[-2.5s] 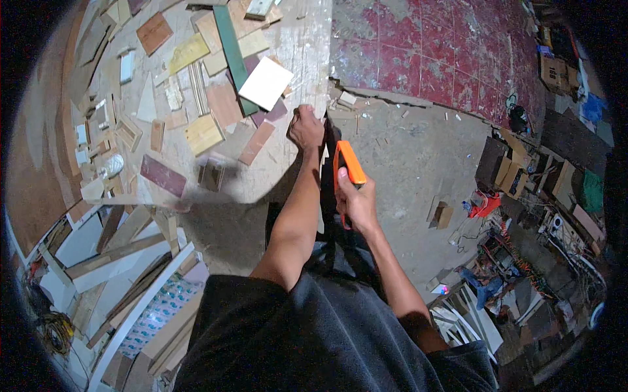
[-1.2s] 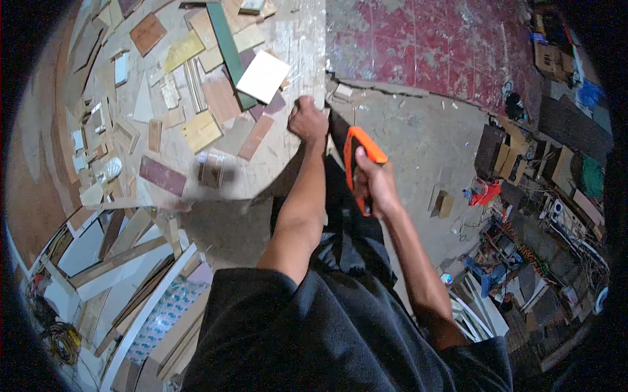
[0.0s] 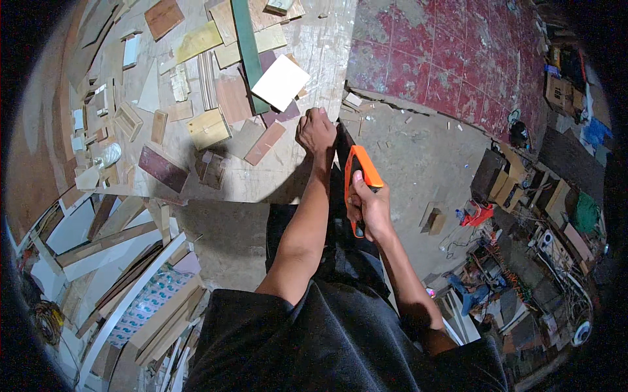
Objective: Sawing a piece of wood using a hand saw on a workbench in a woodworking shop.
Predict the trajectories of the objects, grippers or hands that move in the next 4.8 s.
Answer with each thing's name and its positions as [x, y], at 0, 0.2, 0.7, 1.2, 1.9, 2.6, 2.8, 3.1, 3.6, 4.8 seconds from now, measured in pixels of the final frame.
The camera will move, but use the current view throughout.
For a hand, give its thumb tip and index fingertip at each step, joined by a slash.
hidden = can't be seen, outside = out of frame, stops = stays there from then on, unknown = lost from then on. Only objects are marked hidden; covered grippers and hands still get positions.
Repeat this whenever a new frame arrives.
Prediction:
hand saw with orange handle: [352, 163] [354, 161] [368, 167] [362, 163] [362, 156] [374, 141] [374, 152] [374, 173] [374, 193] [323, 243]
long layered wood piece: hidden hidden hidden hidden hidden hidden hidden hidden [345, 143] [328, 152]
left hand: [322, 109]/[319, 114] [319, 113]/[319, 113] [320, 114]/[320, 113] [317, 114]/[318, 113] [317, 110]/[317, 110] [318, 107]/[316, 113] [317, 106]/[314, 112] [321, 112]/[316, 120] [345, 155]/[336, 154] [323, 158]/[318, 163]
right hand: [357, 170]/[357, 190] [363, 171]/[363, 191] [378, 170]/[375, 192] [363, 164]/[362, 182] [363, 150]/[360, 166] [369, 112]/[373, 132] [372, 128]/[372, 144] [358, 164]/[356, 180] [370, 215]/[362, 225] [335, 263]/[335, 262]

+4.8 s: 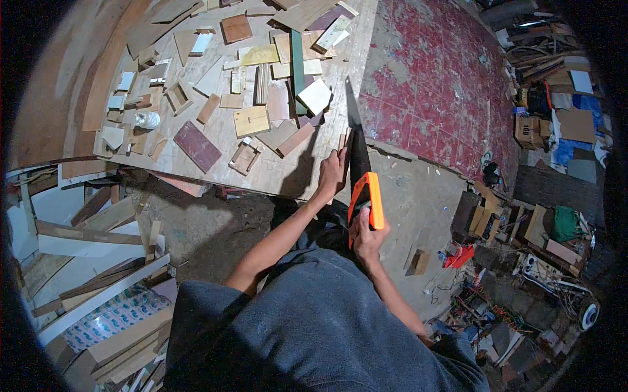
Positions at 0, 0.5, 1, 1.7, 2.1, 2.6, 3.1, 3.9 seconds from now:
hand saw with orange handle: [360, 165] [378, 163] [370, 147] [366, 157] [333, 130] [330, 123] [331, 119] [328, 127]
long layered wood piece: [344, 147] [343, 149] [342, 136] [319, 160] [311, 168] [282, 175] [277, 182] hidden
left hand: [341, 149]/[335, 158] [342, 155]/[328, 153] [346, 136]/[339, 146] [314, 162]/[322, 171] [306, 172]/[313, 173] [278, 183]/[287, 179] [273, 185]/[279, 183] [290, 151]/[294, 166]
right hand: [360, 208]/[357, 215] [412, 177]/[405, 200] [381, 195]/[378, 204] [356, 179]/[361, 182] [323, 179]/[325, 174] [307, 181]/[312, 167] [310, 177]/[317, 170] [303, 170]/[306, 175]

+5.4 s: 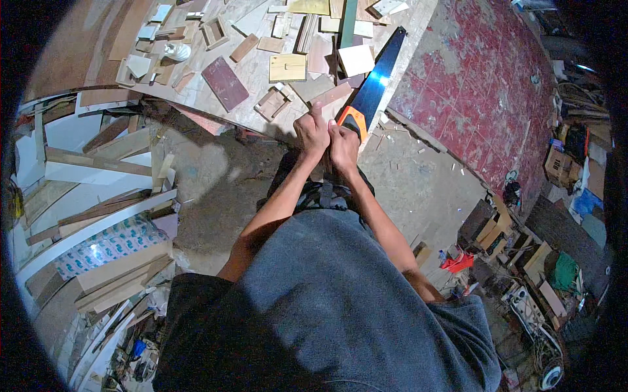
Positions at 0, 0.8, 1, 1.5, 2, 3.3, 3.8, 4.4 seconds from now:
long layered wood piece: hidden [317, 153] [289, 155] [328, 136] [326, 125] [331, 122] stops
small pale wood strip: hidden hidden [356, 154] [358, 169] [390, 171] [320, 161] [273, 134] [274, 134]
left hand: [317, 102]/[318, 124] [290, 96]/[293, 116] [271, 101]/[277, 124] [313, 100]/[307, 118] [322, 122]/[316, 117] [317, 164]/[316, 164] [260, 117]/[263, 118] [269, 123]/[269, 125]
right hand: [332, 120]/[332, 136] [349, 125]/[346, 136] [371, 131]/[360, 141] [375, 141]/[359, 150] [401, 149]/[388, 155] [318, 149]/[319, 148] [286, 136]/[290, 135] [280, 130]/[279, 132]

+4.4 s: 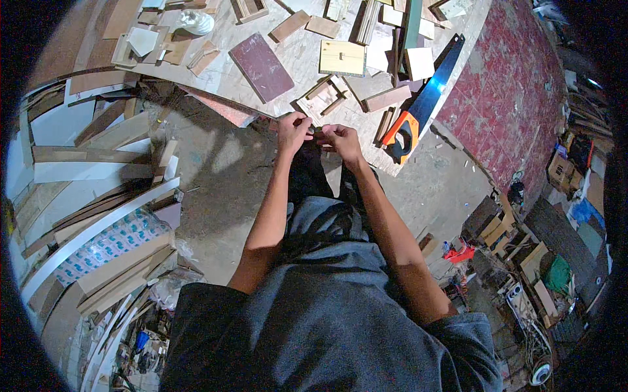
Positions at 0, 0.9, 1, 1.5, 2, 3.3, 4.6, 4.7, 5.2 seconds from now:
small pale wood strip: [316, 130] [318, 117] stops
left hand: [311, 118]/[310, 119] [314, 110]/[313, 117] [314, 110]/[314, 117] [314, 109]/[313, 118] [313, 110]/[313, 119] [305, 104]/[302, 101] [312, 97]/[304, 95] stops
right hand: [324, 127]/[321, 129] [330, 126]/[328, 122] stops

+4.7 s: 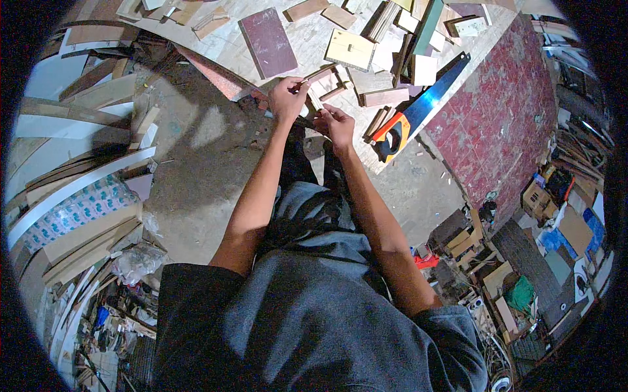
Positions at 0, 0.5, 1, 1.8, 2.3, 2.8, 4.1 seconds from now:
hand saw with orange handle: [419, 110] [419, 110] [419, 110] [419, 110] [419, 110] [416, 105] [449, 185]
small pale wood strip: [314, 100] [313, 99] [314, 98] [320, 133] [353, 155] [378, 176] [399, 138]
left hand: [307, 82]/[300, 79] [306, 81]/[301, 79] [307, 81]/[301, 79] [315, 129]/[306, 126] [349, 154]/[346, 152] [374, 173]/[370, 170] [400, 137]/[398, 136]
right hand: [322, 109]/[320, 105] [322, 106]/[320, 106] [321, 105]/[318, 106] [333, 135]/[334, 135] [371, 145]/[378, 138] [369, 139]/[384, 134] [439, 198]/[436, 199]

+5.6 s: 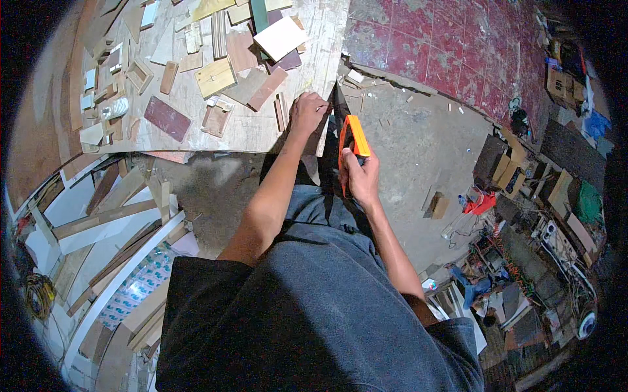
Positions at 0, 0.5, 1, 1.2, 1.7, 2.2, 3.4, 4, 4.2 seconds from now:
hand saw with orange handle: [345, 127] [342, 126] [342, 122] [345, 124] [367, 116] [342, 108] [353, 120] [364, 123] [373, 128]
small pale wood strip: [327, 110] hidden hidden hidden [324, 109] [330, 107] [342, 128] [349, 135] [343, 127]
left hand: [325, 107]/[325, 105] [327, 97]/[332, 85] [323, 92]/[328, 80] [322, 98]/[329, 86] [313, 103]/[322, 93] [321, 105]/[326, 93] [339, 137]/[339, 127] [346, 140]/[347, 135] [336, 127]/[334, 131]
right hand: [342, 149]/[345, 144] [334, 155]/[337, 148] [336, 156]/[342, 153] [340, 158]/[346, 156] [352, 126]/[357, 128] [328, 109]/[330, 113] [343, 130]/[343, 136] [354, 137]/[355, 136] [369, 149]/[370, 146]

